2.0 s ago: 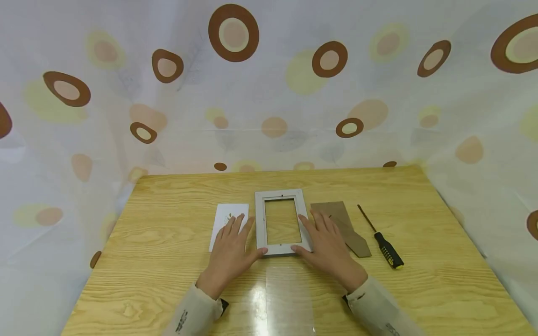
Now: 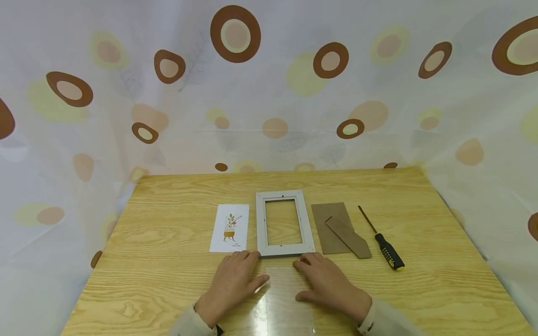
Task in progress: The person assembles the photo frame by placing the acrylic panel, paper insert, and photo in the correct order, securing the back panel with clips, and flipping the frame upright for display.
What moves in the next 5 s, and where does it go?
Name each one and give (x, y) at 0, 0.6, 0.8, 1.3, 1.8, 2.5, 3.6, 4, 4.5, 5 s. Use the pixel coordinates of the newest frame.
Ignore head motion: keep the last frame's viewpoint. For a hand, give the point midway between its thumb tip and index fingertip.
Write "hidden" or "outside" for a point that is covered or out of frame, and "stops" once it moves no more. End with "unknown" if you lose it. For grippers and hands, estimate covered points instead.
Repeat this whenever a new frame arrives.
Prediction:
clear acrylic sheet: (290, 302) (292, 303) (292, 302) (294, 301) (298, 296) (306, 284) (314, 266) (313, 261) (312, 258) (310, 256)
left hand: (269, 260) (271, 262) (271, 262) (270, 261) (271, 262) (274, 263) (278, 252) (275, 246) (273, 240) (272, 239)
right hand: (300, 275) (303, 278) (305, 280) (306, 276) (307, 264) (321, 252) (334, 241) (334, 239) (333, 236) (331, 236)

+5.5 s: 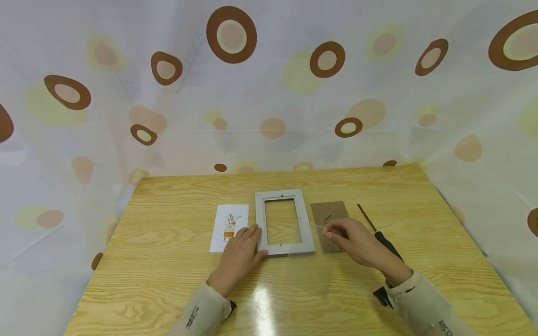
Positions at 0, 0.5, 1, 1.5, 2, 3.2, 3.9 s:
clear acrylic sheet: (308, 254) (308, 251) (305, 246) (302, 240) (298, 235) (294, 224) (290, 221)
right hand: (329, 234) (329, 231) (328, 228) (326, 223) (321, 218) (321, 201) (314, 199)

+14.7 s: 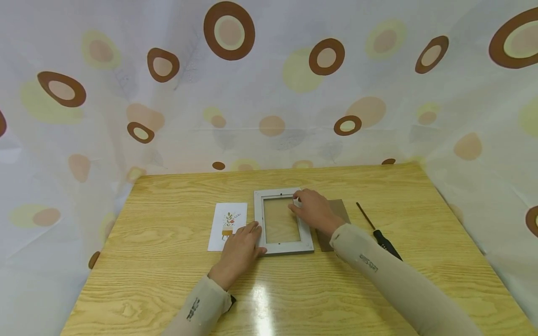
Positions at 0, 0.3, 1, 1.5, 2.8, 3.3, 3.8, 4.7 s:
left hand: (270, 236) (270, 236) (270, 237) (271, 236) (269, 239) (262, 237) (244, 230) (226, 233)
right hand: (296, 202) (296, 204) (297, 207) (303, 212) (314, 228) stops

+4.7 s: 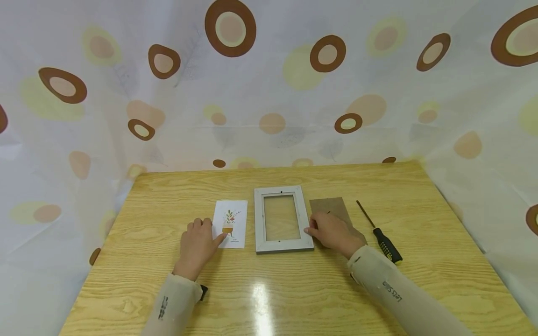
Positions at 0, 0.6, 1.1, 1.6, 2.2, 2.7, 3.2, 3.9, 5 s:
white card with plant picture: (230, 224) (231, 224) (231, 223) (233, 222) (235, 218) (232, 214) (231, 211) (232, 206) (250, 204)
left hand: (226, 231) (227, 237) (228, 239) (229, 237) (227, 229) (226, 223) (227, 219) (230, 215) (250, 214)

